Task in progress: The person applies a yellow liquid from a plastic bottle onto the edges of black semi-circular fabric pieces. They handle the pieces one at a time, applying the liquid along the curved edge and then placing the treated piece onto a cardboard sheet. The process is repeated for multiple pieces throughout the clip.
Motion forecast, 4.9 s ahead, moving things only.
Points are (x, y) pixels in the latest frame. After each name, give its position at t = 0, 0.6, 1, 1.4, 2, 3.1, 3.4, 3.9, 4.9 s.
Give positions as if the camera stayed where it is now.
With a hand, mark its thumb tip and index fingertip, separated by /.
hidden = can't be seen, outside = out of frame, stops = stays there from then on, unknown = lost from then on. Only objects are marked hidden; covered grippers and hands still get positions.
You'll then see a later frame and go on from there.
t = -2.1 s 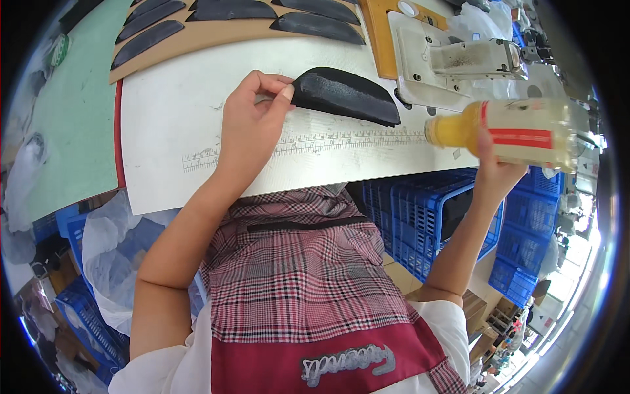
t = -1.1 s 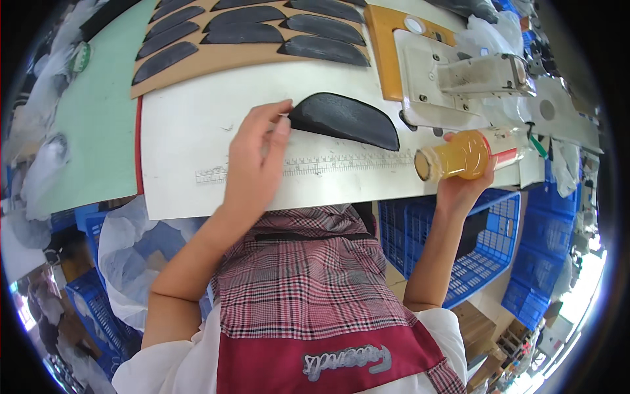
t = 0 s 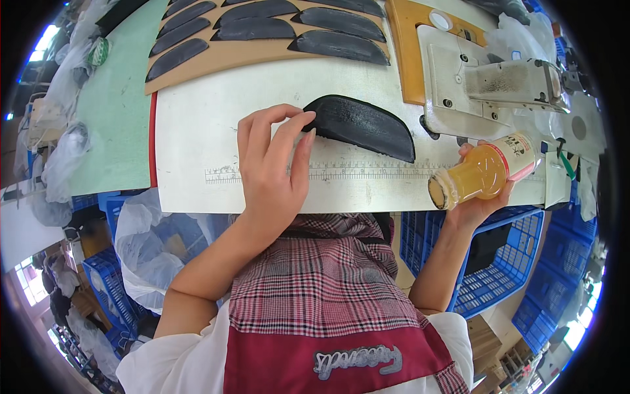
black semi-circular fabric piece: (361, 125) (358, 124) (360, 125) (357, 124) (369, 124) outside outside outside outside
left hand: (305, 133)/(306, 111) (302, 107)/(303, 111) (303, 113)/(303, 110) (289, 119)/(302, 109) (331, 139)/(330, 132) outside outside outside (365, 147)/(350, 94)

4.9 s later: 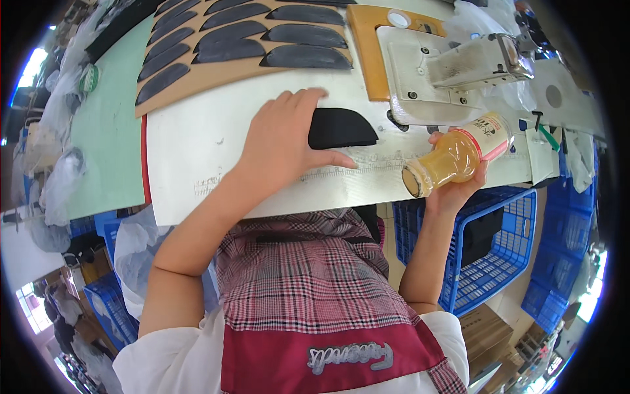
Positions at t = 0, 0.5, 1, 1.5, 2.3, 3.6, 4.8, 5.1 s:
plastic bottle of yellow liquid: (463, 152) (462, 127) (299, 83) (480, 112) (450, 93) (461, 146) stops
black semi-circular fabric piece: (335, 127) (317, 128) (319, 129) stops
stack of black semi-circular fabric pieces: (335, 130) (318, 131) (320, 132) stops
left hand: (338, 147)/(319, 100) (272, 139)/(272, 131) (278, 138)/(276, 135) (279, 137)/(277, 136) (281, 140)/(276, 140) (281, 162)/(267, 133) (279, 136)/(264, 132) (276, 138)/(266, 144)
right hand: (490, 164)/(456, 128) (472, 139)/(457, 100) (257, 156)/(283, 91) (436, 126)/(463, 109) (389, 126)/(421, 97) (484, 157)/(454, 125) stops

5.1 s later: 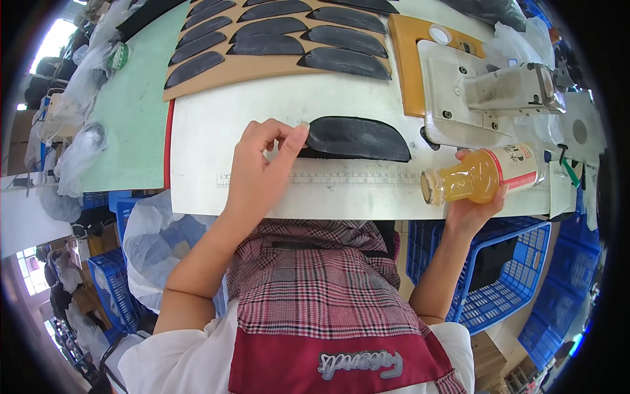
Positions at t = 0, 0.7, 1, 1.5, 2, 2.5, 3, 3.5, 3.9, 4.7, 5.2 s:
plastic bottle of yellow liquid: (486, 174) (484, 175) (485, 176) (486, 176) (462, 201) (443, 195) (476, 176) (477, 174) (476, 175) (368, 92) (512, 144)
black semi-circular fabric piece: (356, 137) (359, 136) (361, 136) (372, 140) (365, 122) (250, 38) outside (355, 11) (348, 16) stops
left hand: (307, 140)/(295, 146) (299, 146)/(298, 144) (302, 149)/(303, 145) (326, 170)/(327, 158) (297, 97)/(331, 96) (189, 45)/(221, 34) outside (321, 13)/(314, 12) (281, 45)/(272, 51) (315, 141)/(312, 135) (310, 138)/(308, 136)
right hand: (509, 187)/(482, 148) (509, 190)/(482, 149) (510, 190)/(485, 151) (514, 190)/(486, 151) (499, 224)/(445, 166) (468, 221)/(428, 151) (502, 192)/(467, 142) (503, 191)/(470, 142) (505, 191)/(472, 144) (300, 150)/(331, 107) (460, 153)/(493, 138)

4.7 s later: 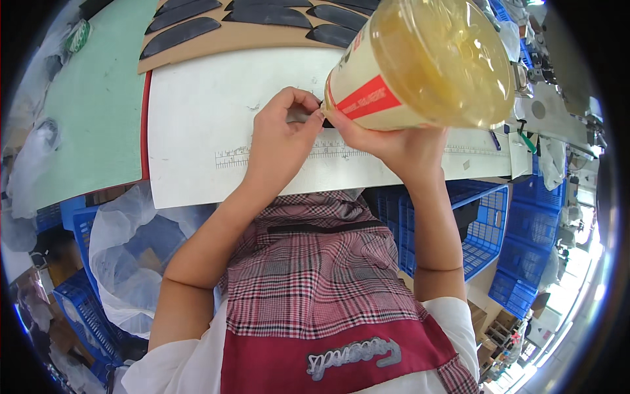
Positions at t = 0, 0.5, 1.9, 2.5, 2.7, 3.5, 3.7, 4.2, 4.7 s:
plastic bottle of yellow liquid: (413, 69) (494, 118) (463, 138) (463, 141) (463, 142) (453, 146) stops
black semi-circular fabric piece: (363, 111) (363, 111) (363, 111) (364, 109) (367, 110) (410, 0) outside (363, 10) (350, 17)
left hand: (321, 113)/(316, 108) (315, 111)/(311, 109) (315, 139)/(305, 106) (321, 123)/(316, 110) (318, 115)/(311, 111) outside outside outside (312, 5)/outside
right hand: (339, 116)/(370, 77) (454, 125)/(476, 113) (486, 145)/(462, 118) (485, 150)/(460, 120) (485, 152)/(460, 121) (476, 165)/(432, 115) (477, 163)/(437, 116) (478, 158)/(440, 117) (480, 157)/(441, 118)

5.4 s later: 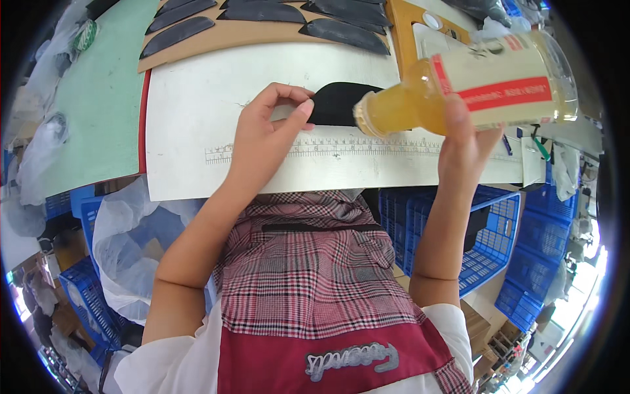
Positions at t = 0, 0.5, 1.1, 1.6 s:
plastic bottle of yellow liquid: (468, 89) (424, 70) (490, 92) (472, 87)
right hand: (442, 98)/(447, 76) (343, 119)/(374, 77) (456, 93)/(465, 82) (415, 102)/(441, 83)

